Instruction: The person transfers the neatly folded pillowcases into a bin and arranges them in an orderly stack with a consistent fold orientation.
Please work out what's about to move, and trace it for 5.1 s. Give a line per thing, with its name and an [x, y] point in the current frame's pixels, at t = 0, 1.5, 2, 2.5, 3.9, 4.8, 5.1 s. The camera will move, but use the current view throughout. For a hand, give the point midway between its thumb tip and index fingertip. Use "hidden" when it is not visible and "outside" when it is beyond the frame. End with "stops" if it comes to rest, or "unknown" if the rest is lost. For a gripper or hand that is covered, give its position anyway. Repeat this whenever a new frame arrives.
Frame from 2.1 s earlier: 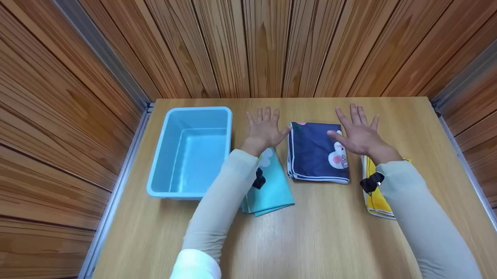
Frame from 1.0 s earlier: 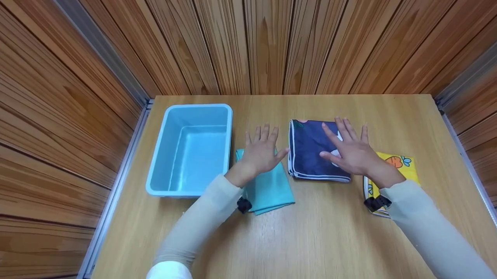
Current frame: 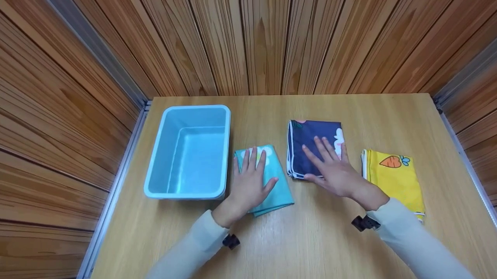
left hand: [276, 166] [262, 182] [260, 183] [257, 183] [251, 179] stops
right hand: [307, 163] [286, 178] [281, 177] [279, 181] [281, 178] stops

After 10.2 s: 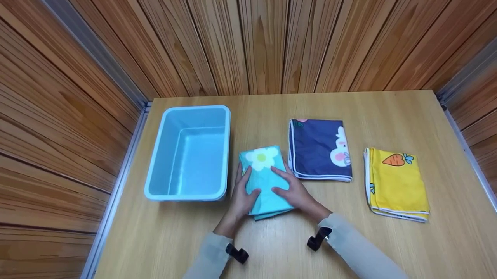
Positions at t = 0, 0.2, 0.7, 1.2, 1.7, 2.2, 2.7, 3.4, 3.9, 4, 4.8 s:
teal folded pillowcase with white flower: [266, 181] [266, 180] [267, 178] [267, 177] [267, 174] [268, 172] [268, 169] [268, 167] [268, 166] stops
left hand: [258, 176] [258, 176] [259, 175] [259, 173] [260, 170] [259, 167] [259, 164] [258, 162] [259, 159] [258, 159] [257, 156]

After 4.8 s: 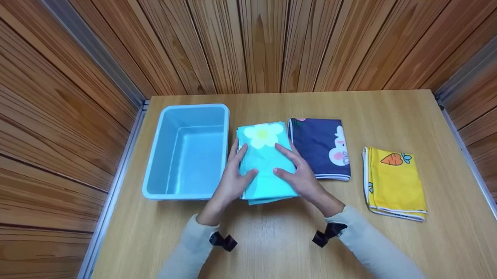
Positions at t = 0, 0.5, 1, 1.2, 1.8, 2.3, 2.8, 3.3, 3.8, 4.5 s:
teal folded pillowcase with white flower: [266, 161] [264, 159] [263, 158] [262, 156] [260, 154] [257, 153] [252, 153] [242, 151] [233, 149] [222, 146]
left hand: [256, 155] [255, 153] [253, 151] [253, 150] [251, 147] [247, 146] [241, 145] [231, 144] [222, 143] [211, 140]

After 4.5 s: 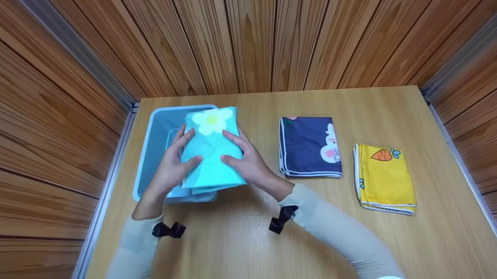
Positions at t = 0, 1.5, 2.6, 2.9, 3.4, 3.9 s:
teal folded pillowcase with white flower: [213, 148] [188, 148] [177, 150] [176, 151] [175, 152] [189, 164]
left hand: [202, 142] [178, 142] [166, 145] [166, 146] [165, 148] [161, 143]
right hand: [226, 142] [202, 141] unknown

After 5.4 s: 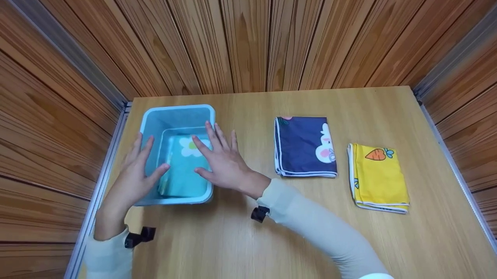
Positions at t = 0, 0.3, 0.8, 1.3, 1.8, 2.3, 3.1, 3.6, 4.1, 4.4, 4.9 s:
left hand: [165, 151] [169, 155] [179, 154] [197, 149] [218, 148] [236, 148] [255, 152] [257, 149] [261, 147] [262, 145] unknown
right hand: [197, 154] [202, 156] [211, 155] [225, 152] [237, 151] [246, 152] [263, 150] [276, 147] [288, 143] [295, 140] [303, 137]

